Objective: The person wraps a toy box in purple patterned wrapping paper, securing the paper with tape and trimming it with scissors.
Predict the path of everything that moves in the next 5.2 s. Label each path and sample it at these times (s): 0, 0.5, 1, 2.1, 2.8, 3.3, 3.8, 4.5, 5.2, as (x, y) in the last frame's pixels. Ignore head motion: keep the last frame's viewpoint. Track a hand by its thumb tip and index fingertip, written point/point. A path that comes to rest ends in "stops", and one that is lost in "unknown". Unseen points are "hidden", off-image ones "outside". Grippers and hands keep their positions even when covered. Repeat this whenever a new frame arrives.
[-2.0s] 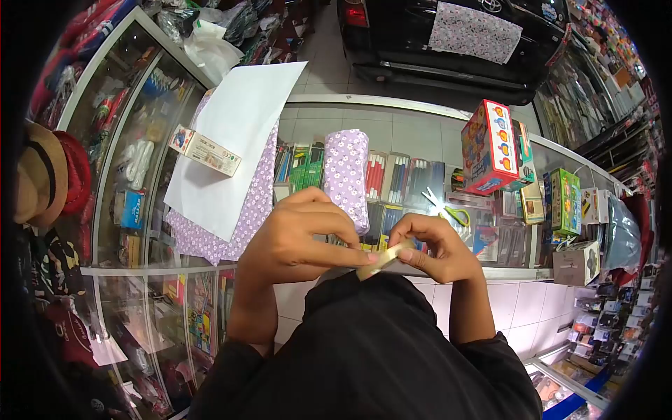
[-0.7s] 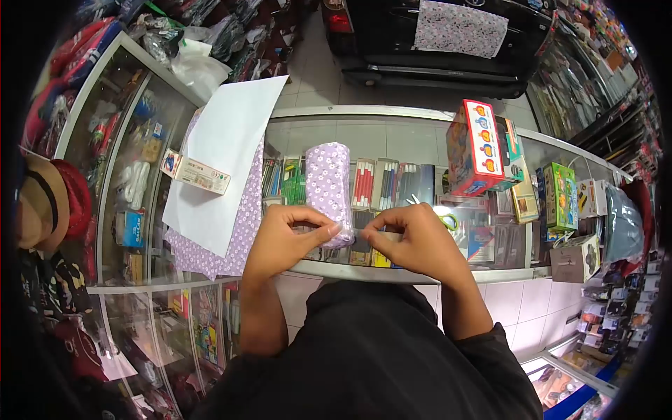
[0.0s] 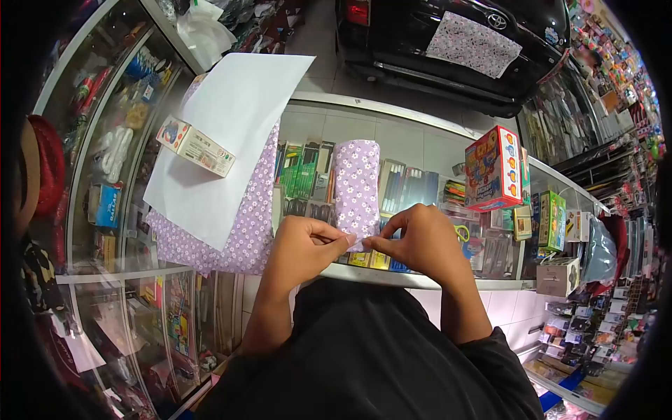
roll of clear tape: hidden hidden hidden hidden (406, 232) (417, 230) (415, 223) stops
green-handled scissors: (460, 232) (460, 232) (460, 232) (460, 232) (460, 232) (456, 237) (448, 299) (401, 303) (355, 297)
left hand: (352, 238)/(341, 239) (351, 238)/(341, 242) (352, 241)/(342, 244) (351, 236)/(339, 232) (350, 233)/(321, 238) (431, 246)/(399, 225) (433, 237)/(417, 236) (423, 239)/(416, 238) (426, 235)/(419, 235)
right hand: (368, 246)/(389, 239) (371, 243)/(391, 233) (372, 243)/(391, 231) (375, 244)/(394, 230) (457, 240)/(465, 233) (447, 249)/(459, 242) (430, 295)/(439, 294) (383, 294)/(394, 301) (344, 300)/(373, 274)

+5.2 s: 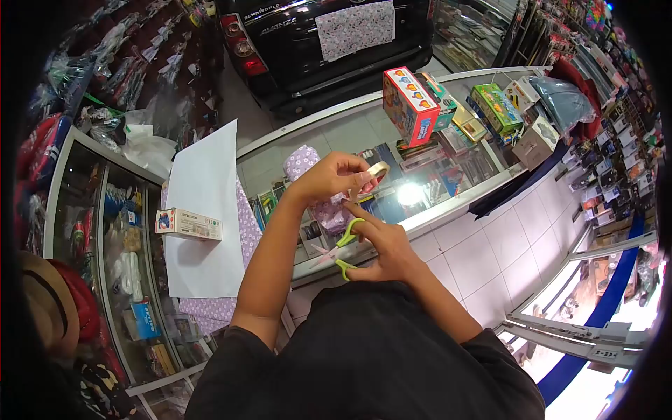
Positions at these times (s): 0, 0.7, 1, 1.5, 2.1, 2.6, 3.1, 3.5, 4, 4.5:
roll of clear tape: (369, 178) (371, 164) (372, 162) (377, 163) (377, 164) (375, 163) (369, 156) (368, 154) (367, 154) (363, 152)
green-handled scissors: (338, 250) (337, 253) (383, 228) (372, 223) (368, 219) (371, 224) (400, 202) (392, 192) stops
left hand: (370, 178)/(370, 184) (355, 176)/(364, 175) (356, 172)/(368, 173) (359, 177)/(373, 175) (363, 180)/(373, 177) (360, 176)/(373, 175) (353, 163)/(365, 166) (350, 162)/(366, 162) stops
right hand: (347, 268)/(355, 234) (351, 274)/(352, 234) (386, 247)/(404, 237) (375, 239)/(396, 240) (372, 235)/(392, 237) (375, 240)/(399, 238) (407, 214)/(419, 195) (407, 211)/(407, 209) (375, 232)/(351, 205) (367, 221)/(359, 211)

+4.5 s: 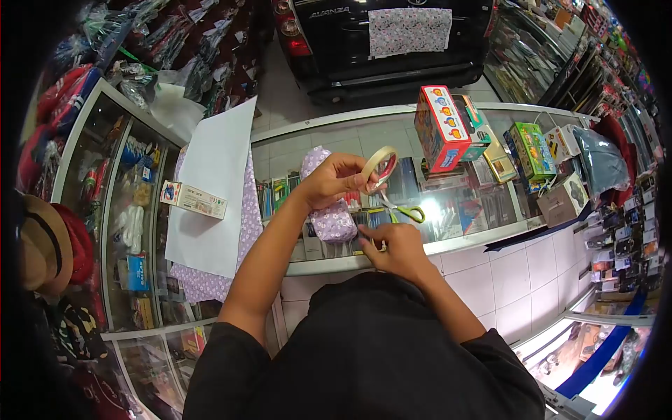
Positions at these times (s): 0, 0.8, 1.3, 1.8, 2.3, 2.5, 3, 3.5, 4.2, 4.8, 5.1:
roll of clear tape: (378, 170) (400, 187) (430, 191) (433, 230) (448, 257) (453, 264) (453, 288) (436, 321) (403, 336) stops
left hand: (362, 181)/(372, 181) (367, 171)/(382, 163) (377, 154)/(388, 176) (403, 214)/(405, 214) (432, 231)/(428, 237) (439, 241)/(433, 247) (444, 279)/(456, 264) (423, 340)/(429, 318) (389, 347)/(398, 330) (396, 351)/(404, 332) (392, 356)/(401, 336)
right hand: (365, 241)/(360, 228) (406, 185)/(398, 177) (441, 180)/(432, 181) (441, 251)/(439, 236) (454, 278)/(452, 267) (456, 284)/(457, 275) (432, 315)/(444, 306) (420, 334)/(420, 327) (405, 353)/(410, 331) (406, 348)/(417, 340) (414, 349)/(416, 343)

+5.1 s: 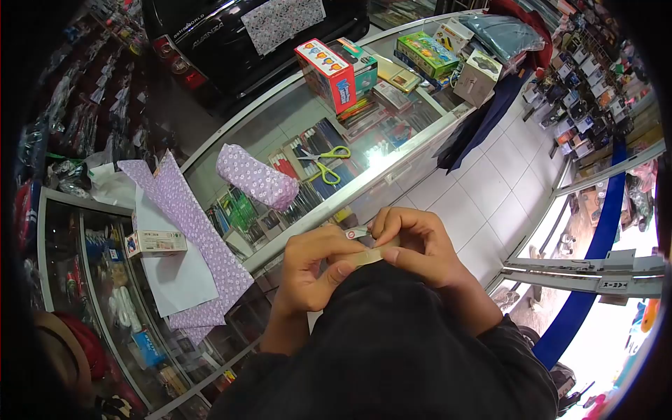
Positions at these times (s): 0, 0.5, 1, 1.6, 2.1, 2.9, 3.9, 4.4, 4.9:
roll of clear tape: (364, 248) (360, 250) (356, 249) (355, 218) (356, 214) (357, 210) (341, 243) (344, 264) (352, 260)
left hand: (359, 269)/(363, 250) (354, 273)/(357, 251) (354, 271)/(356, 252) (342, 233)/(336, 229) (338, 218)/(328, 221) (341, 219)/(332, 211) (328, 238)/(337, 223) (339, 250)/(324, 248) (333, 254)/(328, 256)
right hand: (382, 256)/(381, 249) (376, 263)/(377, 255) (372, 261)/(376, 251) (357, 248)/(362, 233) (354, 243)/(359, 229) (352, 237)/(357, 222) (350, 221)/(337, 221) (337, 242)/(327, 240) (339, 290)/(350, 277)

